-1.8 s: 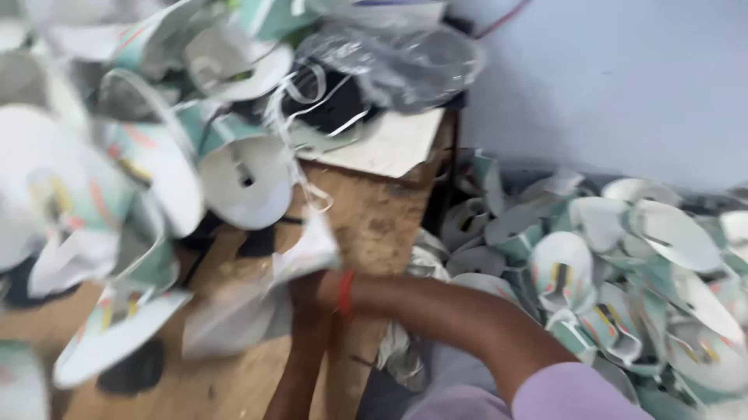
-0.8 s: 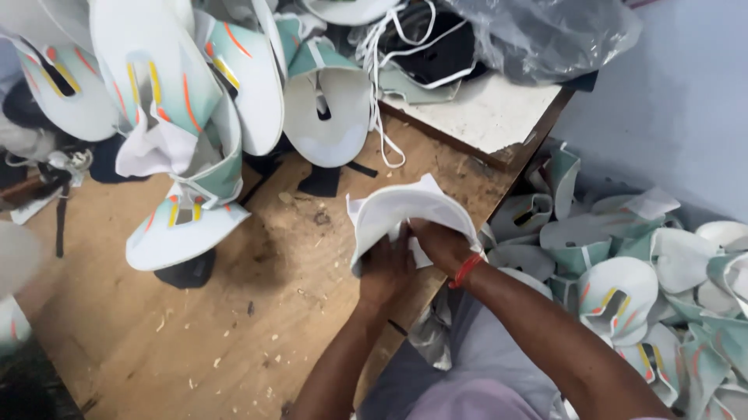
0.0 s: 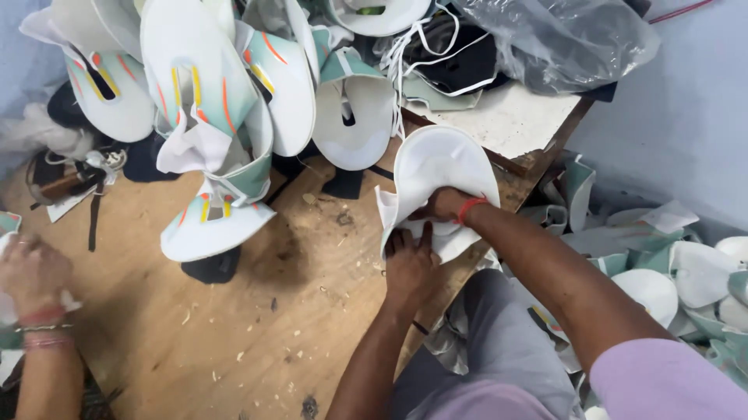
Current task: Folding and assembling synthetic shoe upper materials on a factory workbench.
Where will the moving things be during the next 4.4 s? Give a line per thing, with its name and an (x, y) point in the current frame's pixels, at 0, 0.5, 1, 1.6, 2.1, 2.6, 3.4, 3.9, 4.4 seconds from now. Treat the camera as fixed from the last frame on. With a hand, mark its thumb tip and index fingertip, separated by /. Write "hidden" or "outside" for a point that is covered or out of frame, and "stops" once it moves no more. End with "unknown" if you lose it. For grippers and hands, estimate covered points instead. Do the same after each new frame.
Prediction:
white and mint shoe upper: (437, 189) (425, 218) (429, 229) (399, 228) (404, 245) (408, 230) (406, 244) (429, 284) (415, 256)
left hand: (433, 252)/(428, 221) (431, 246)/(423, 221) (432, 256)/(428, 238) (411, 244)/(415, 237) (404, 250)/(408, 248) (404, 238)/(403, 232) (408, 238)/(405, 243) (409, 261)/(412, 257) (422, 251)/(419, 246)
right hand: (410, 221)/(415, 200) (430, 233)/(427, 225) (423, 242)/(413, 226) (436, 266)/(419, 233) (431, 258)/(415, 235) (429, 263)/(420, 237) (430, 258)/(414, 237) (440, 241)/(422, 229) (414, 249)/(412, 221)

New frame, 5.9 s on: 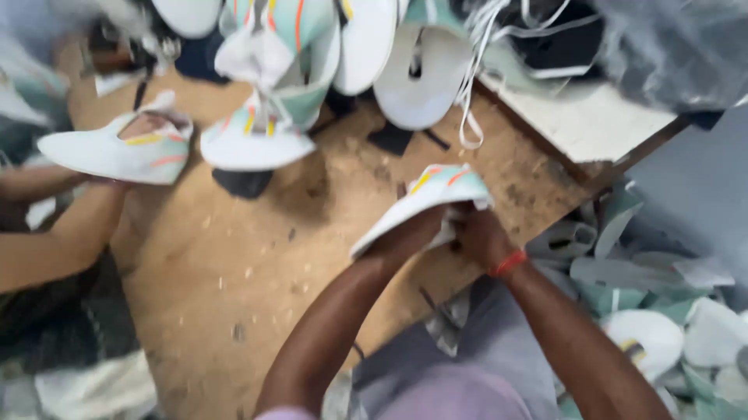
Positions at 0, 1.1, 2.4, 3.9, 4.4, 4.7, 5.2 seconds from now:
white and mint shoe upper: (425, 204) (419, 205) (426, 204) (426, 192) (480, 199) (473, 205) (481, 209)
left hand: (430, 196)/(433, 183) (429, 192)/(432, 179) (429, 226)/(436, 201) (445, 217)/(444, 197) (449, 233)/(448, 187) (423, 211)/(433, 191) (434, 210)/(441, 195)
right hand: (451, 222)/(448, 201) (448, 215)/(441, 196) (441, 251)/(449, 205) (470, 194)/(466, 180) (457, 200)/(448, 179) (441, 207)/(441, 181) (446, 195)/(449, 181)

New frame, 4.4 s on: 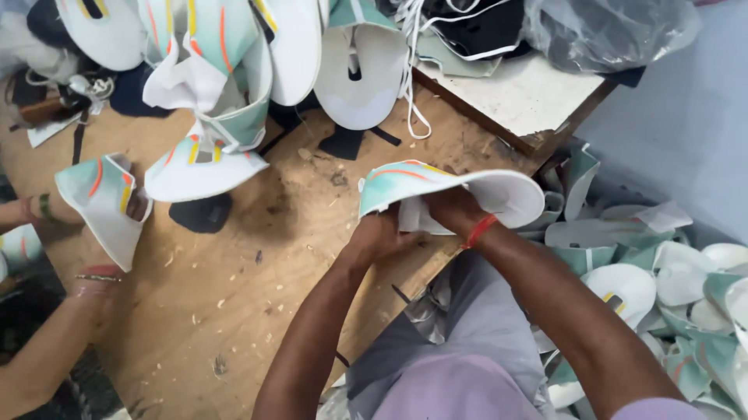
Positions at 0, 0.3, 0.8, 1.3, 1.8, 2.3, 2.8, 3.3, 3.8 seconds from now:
white and mint shoe upper: (444, 195) (440, 201) (449, 203) (465, 208) (462, 208) (438, 207) (409, 199) stops
left hand: (419, 233)/(411, 188) (393, 215)/(400, 193) (403, 212)/(407, 196) (433, 254)/(419, 213) (443, 271)/(427, 217) (444, 284)/(442, 255) (370, 208)/(357, 178) (376, 227)/(370, 216) (373, 239)/(375, 216)
right hand: (423, 199)/(411, 180) (408, 209)/(404, 182) (413, 195)/(413, 181) (438, 231)/(432, 213) (437, 212)/(426, 198) (385, 245)/(380, 226) (387, 240)/(380, 217) (402, 246)/(400, 214) (404, 229)/(402, 207)

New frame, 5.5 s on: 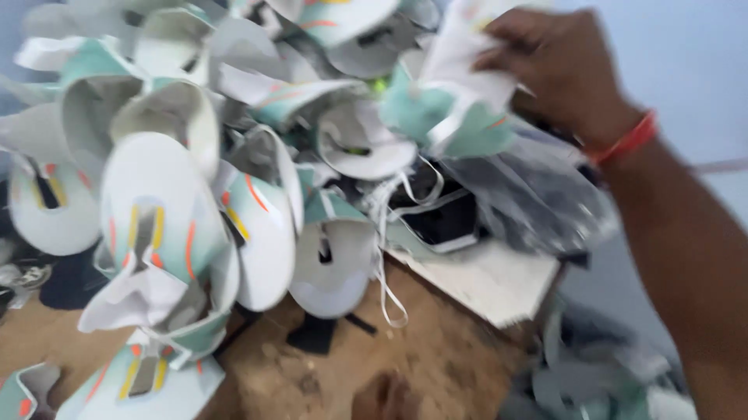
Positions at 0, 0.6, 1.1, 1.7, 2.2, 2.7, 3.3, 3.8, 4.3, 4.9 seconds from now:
white and mint shoe upper: (458, 87) (406, 397) outside (359, 381) (387, 362) (358, 369) (445, 155) (449, 177) stops
white and mint shoe upper: hidden hidden hidden hidden hidden hidden (401, 68) (382, 48) (305, 50) outside
left hand: (397, 404)/(389, 382) outside outside (404, 418)/(401, 380) (392, 395)/(391, 390) outside/(425, 396) outside/(319, 392) unknown
right hand: (487, 61)/(485, 41) (523, 370)/(512, 369) outside outside/(411, 416) outside outside/(408, 404) (502, 160)/(520, 154) (388, 75)/(414, 46) (329, 132)/(335, 110) outside/(465, 393)

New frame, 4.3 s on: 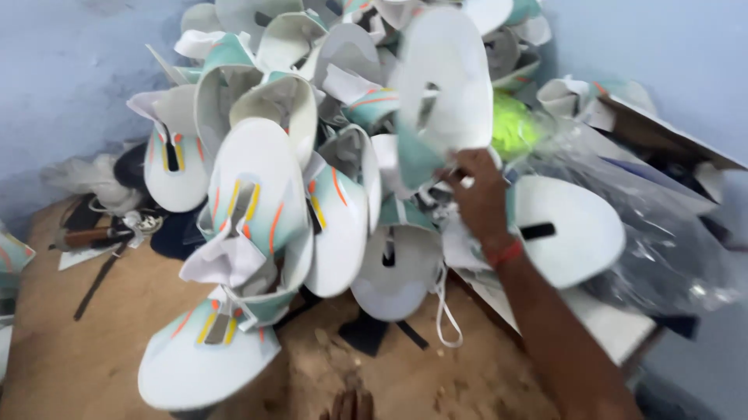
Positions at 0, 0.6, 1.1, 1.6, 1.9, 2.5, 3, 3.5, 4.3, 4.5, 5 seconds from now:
white and mint shoe upper: (442, 103) outside outside outside outside outside outside (483, 413) (451, 413) (473, 386) (472, 412)
left hand: (379, 412)/(362, 387) outside outside outside outside outside/(434, 419) outside outside outside outside outside
right hand: (444, 177)/(455, 159) outside outside outside outside outside outside outside/(476, 407) outside/(443, 409) (441, 390)/(438, 382) (451, 397)/(451, 375)

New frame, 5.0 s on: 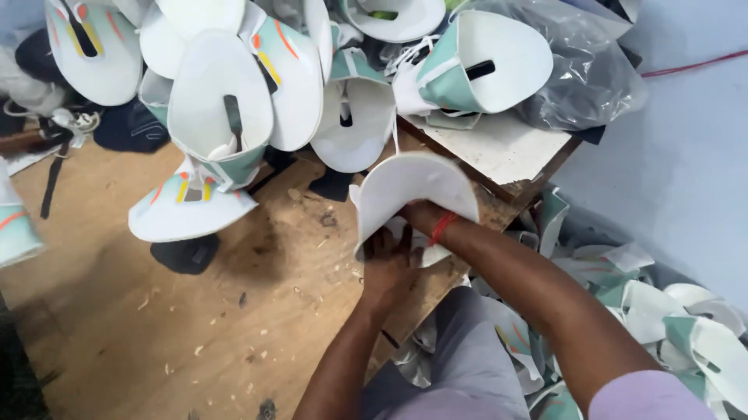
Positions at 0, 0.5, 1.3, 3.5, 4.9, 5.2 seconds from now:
white and mint shoe upper: (416, 204) (414, 207) (418, 227) (425, 253) (366, 248) (372, 244)
left hand: (421, 253)/(409, 224) (422, 247)/(409, 228) (414, 251)/(411, 238) (408, 247)/(411, 232) (380, 238)/(379, 221) (391, 242)/(393, 219)
right hand: (401, 207)/(400, 194) (394, 226)/(391, 214) (412, 238)/(403, 226) (445, 231)/(421, 217) (389, 251)/(399, 251) (402, 245)/(397, 237)

